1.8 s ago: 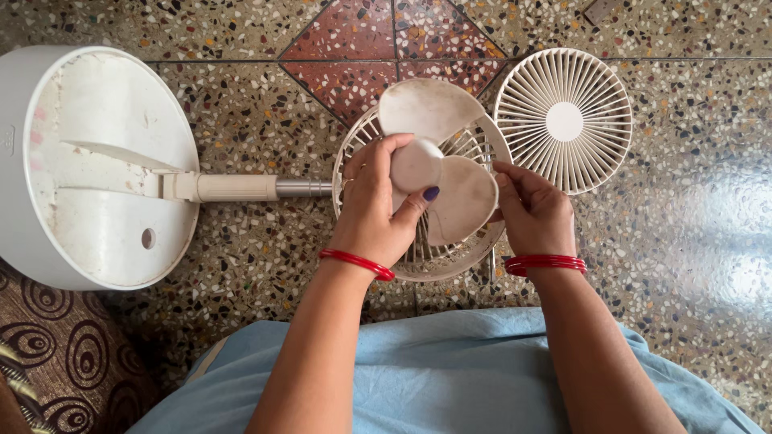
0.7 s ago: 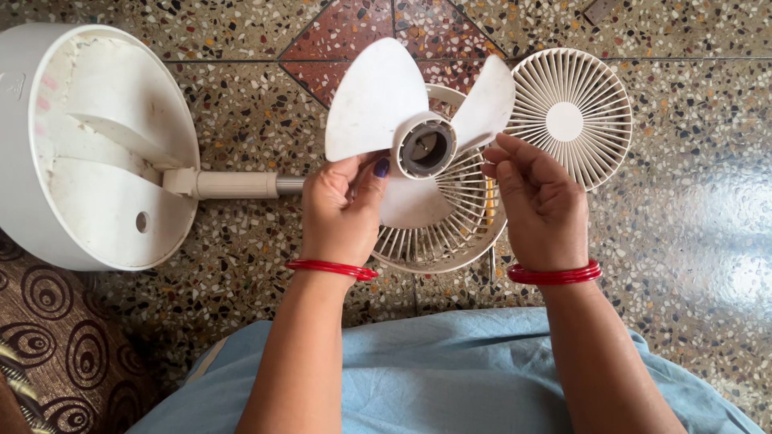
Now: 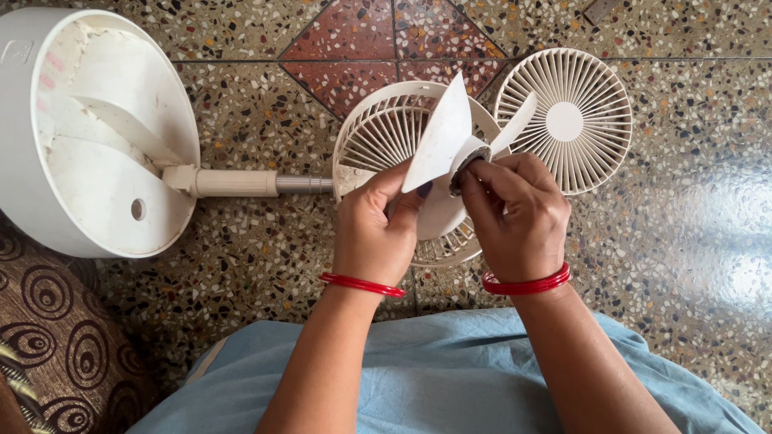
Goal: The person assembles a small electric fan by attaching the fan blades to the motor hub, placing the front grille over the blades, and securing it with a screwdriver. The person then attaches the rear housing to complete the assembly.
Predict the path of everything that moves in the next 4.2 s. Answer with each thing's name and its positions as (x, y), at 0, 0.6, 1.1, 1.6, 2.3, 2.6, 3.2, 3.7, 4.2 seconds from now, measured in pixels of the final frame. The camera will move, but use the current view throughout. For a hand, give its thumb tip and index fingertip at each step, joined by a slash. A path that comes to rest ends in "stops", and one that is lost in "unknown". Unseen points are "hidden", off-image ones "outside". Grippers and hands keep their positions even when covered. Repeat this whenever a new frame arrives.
white three-blade fan propeller: (466, 166) (471, 165) (504, 155) (476, 168) (433, 172) (442, 172) (487, 175) (481, 181) (516, 166)
left hand: (421, 188)/(432, 155) (422, 208)/(435, 148) (463, 205)/(439, 139) (421, 163)/(426, 177) (433, 206)/(436, 168) (437, 208)/(444, 132) (540, 252)/(488, 148) (502, 200)/(458, 129) (473, 191)/(410, 164)
right hand: (469, 176)/(471, 164) (473, 172)/(468, 171) (504, 169)/(507, 166) (476, 182)/(479, 173) (486, 179)/(494, 140) (442, 235)/(479, 132) (544, 164)/(468, 152) (536, 163)/(475, 161) (584, 166)/(516, 132)

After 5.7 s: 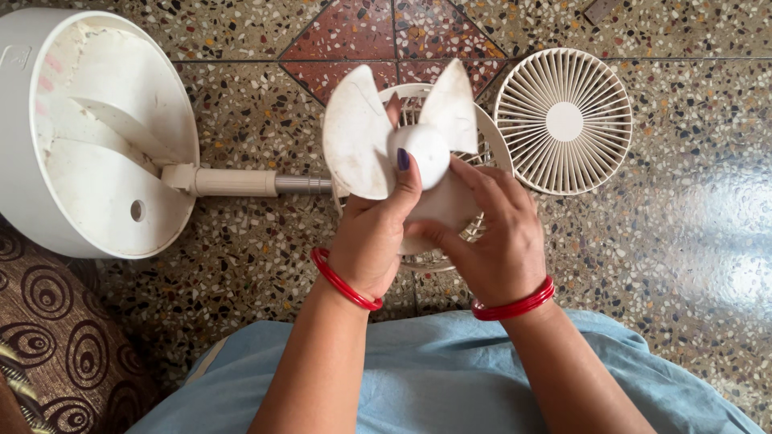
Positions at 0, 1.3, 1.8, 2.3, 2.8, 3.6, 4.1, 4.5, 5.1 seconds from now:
white three-blade fan propeller: (420, 157) (442, 171) (432, 174) (441, 187) (505, 139) (422, 187) (422, 194) stops
left hand: (405, 163)/(400, 118) (419, 170)/(432, 145) (421, 172)/(421, 153) (402, 162)/(375, 133) (259, 110)/(237, 100) (345, 158)/(338, 130) (341, 168)/(339, 142) (345, 172)/(341, 147) (349, 178)/(347, 158)
right hand: (425, 228)/(460, 164) (497, 180)/(496, 148) (475, 195)/(488, 163) (477, 221)/(506, 140) (525, 181)/(567, 126) (457, 212)/(452, 186) (434, 221)/(422, 191) (428, 217)/(410, 198) (432, 228)/(412, 194)

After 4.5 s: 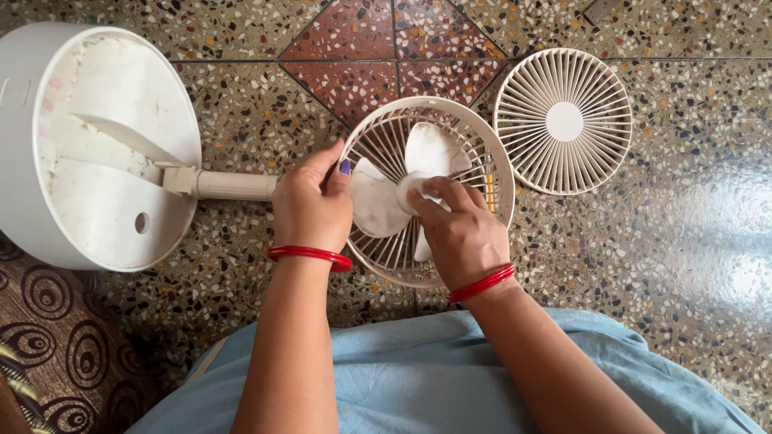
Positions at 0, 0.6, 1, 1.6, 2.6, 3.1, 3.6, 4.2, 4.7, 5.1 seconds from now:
white three-blade fan propeller: (417, 193) (418, 194) (421, 211) stops
left hand: (343, 168)/(340, 143) (347, 174)/(346, 154) (349, 239)/(323, 192) (360, 273)/(331, 225) (358, 277)/(330, 208) (361, 275)/(331, 206) (359, 274)/(332, 210) (361, 271)/(341, 188) stops
right hand: (428, 213)/(409, 194) (431, 224)/(411, 190) (436, 282)/(463, 208) (449, 267)/(469, 215) (513, 224)/(510, 195) (537, 218)/(515, 188) (555, 210)/(516, 189) (462, 238)/(484, 198) (443, 250)/(457, 205) (400, 304)/(392, 281)

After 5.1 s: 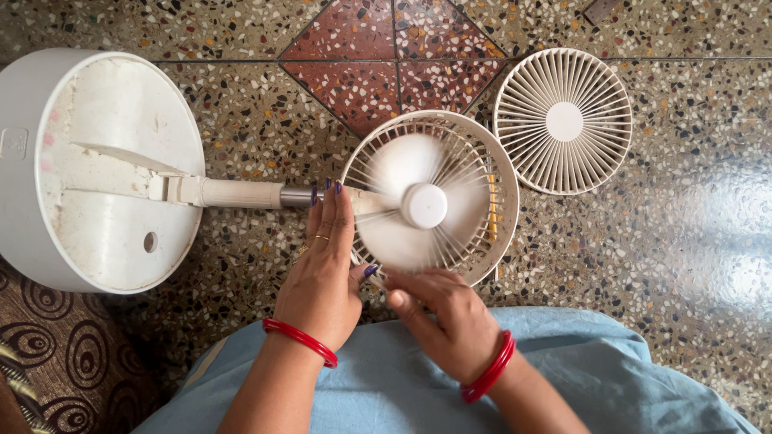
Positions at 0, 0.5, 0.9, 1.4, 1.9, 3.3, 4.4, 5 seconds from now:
right hand: (400, 300)/(393, 277) (445, 240)/(470, 195) (426, 251)/(448, 203) (454, 233)/(479, 190) (450, 245)/(453, 201) (443, 251)/(450, 219) (509, 213)/(520, 199) (546, 202)/(565, 184)

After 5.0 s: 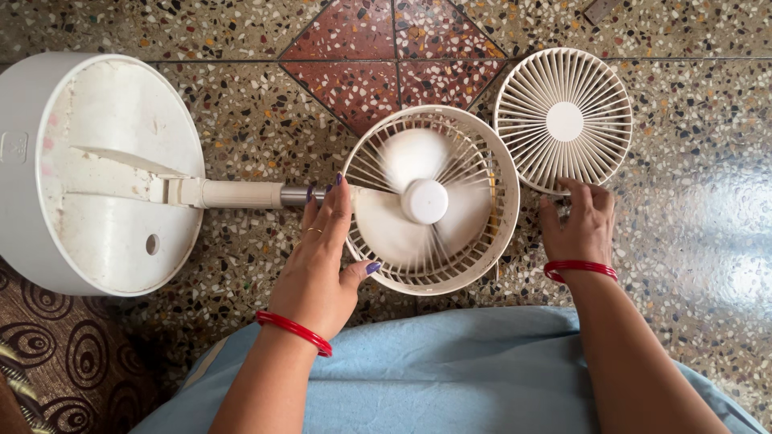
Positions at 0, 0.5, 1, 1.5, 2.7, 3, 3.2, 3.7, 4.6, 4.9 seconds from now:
round white front grille: (563, 122) (570, 154) (568, 155) (568, 163) (449, 186) (447, 182) (454, 168) (441, 187) (458, 229) (445, 205)
left hand: (368, 263)/(341, 178) (370, 265)/(342, 177) (371, 264)/(342, 176) (370, 264)/(338, 174) (370, 259)/(333, 179) (365, 259)/(330, 178) (349, 224)/(345, 182) (330, 221)/(336, 194) (342, 245)/(297, 187) (326, 219)/(336, 197)
right hand: (546, 200)/(565, 182) (562, 210)/(625, 199) (552, 216)/(606, 206) (535, 217)/(602, 226) (525, 219)/(531, 186) (525, 217)/(520, 190) (534, 211)/(523, 183) (537, 211)/(529, 165) (532, 219)/(500, 215) (558, 202)/(526, 217)

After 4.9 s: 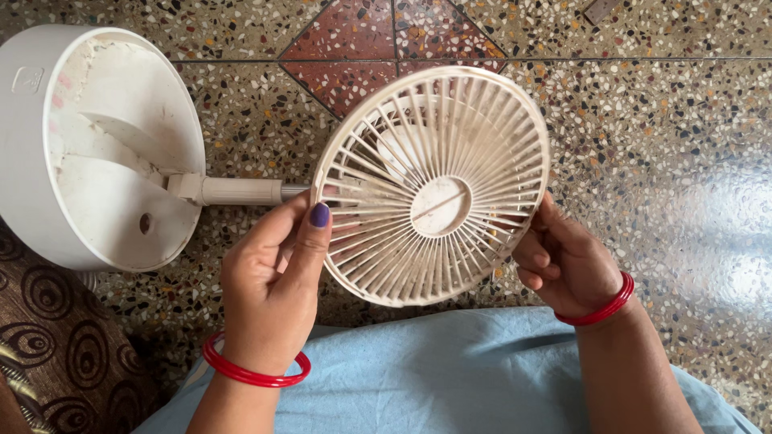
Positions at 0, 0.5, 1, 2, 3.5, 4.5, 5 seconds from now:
round white front grille: (439, 205) (451, 207) (460, 204) (429, 154) (436, 201) (436, 205) (435, 209)
left hand: (322, 220)/(332, 198) (327, 221)/(334, 187) (326, 218)/(334, 183) (346, 222)/(315, 170) (381, 249)/(336, 184) (376, 258)/(342, 180) (395, 288)/(333, 188)
right hand: (553, 204)/(521, 219) (556, 202)/(532, 219) (563, 197)/(526, 211) (471, 258)/(458, 206) (517, 196)/(525, 170) (486, 199)/(515, 163) (450, 293)/(519, 185)

